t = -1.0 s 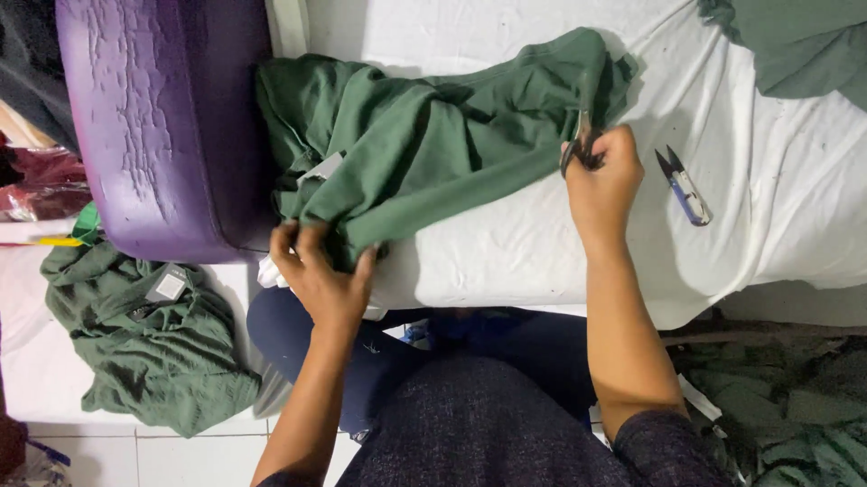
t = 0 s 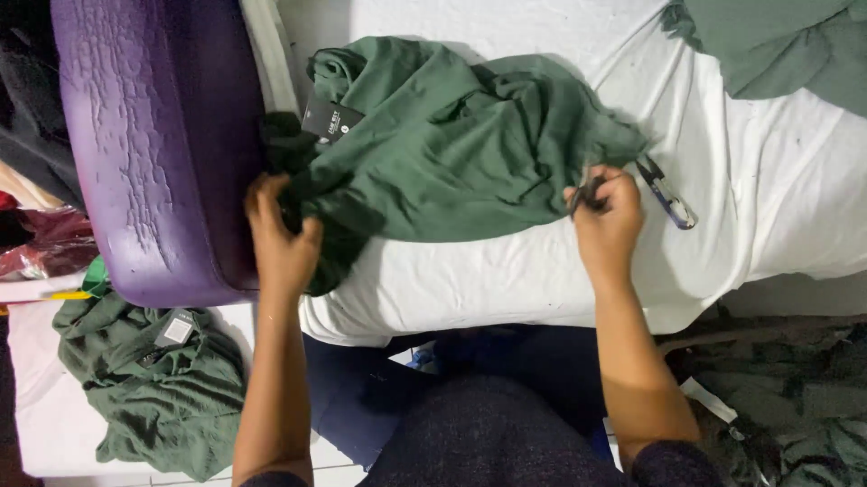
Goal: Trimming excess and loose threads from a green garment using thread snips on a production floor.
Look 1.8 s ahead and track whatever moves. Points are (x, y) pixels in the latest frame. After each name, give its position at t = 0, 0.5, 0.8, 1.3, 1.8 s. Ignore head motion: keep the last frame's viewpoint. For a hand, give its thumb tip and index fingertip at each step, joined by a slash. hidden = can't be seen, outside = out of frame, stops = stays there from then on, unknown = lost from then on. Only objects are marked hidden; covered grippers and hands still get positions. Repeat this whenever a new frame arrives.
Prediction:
green garment with black tag: (440, 152) (441, 137) (434, 165) (434, 120) (458, 118)
black-handled scissors: (585, 189) (657, 162) (583, 190) (554, 59) (570, 110)
left hand: (316, 218)/(286, 176) (312, 203)/(286, 189) (358, 252)/(315, 201) (331, 171)/(315, 161) (322, 181)/(299, 147)
right hand: (564, 187)/(596, 197) (625, 165)/(658, 170) (564, 198)/(603, 200) (550, 73)/(562, 64) (560, 119)/(592, 130)

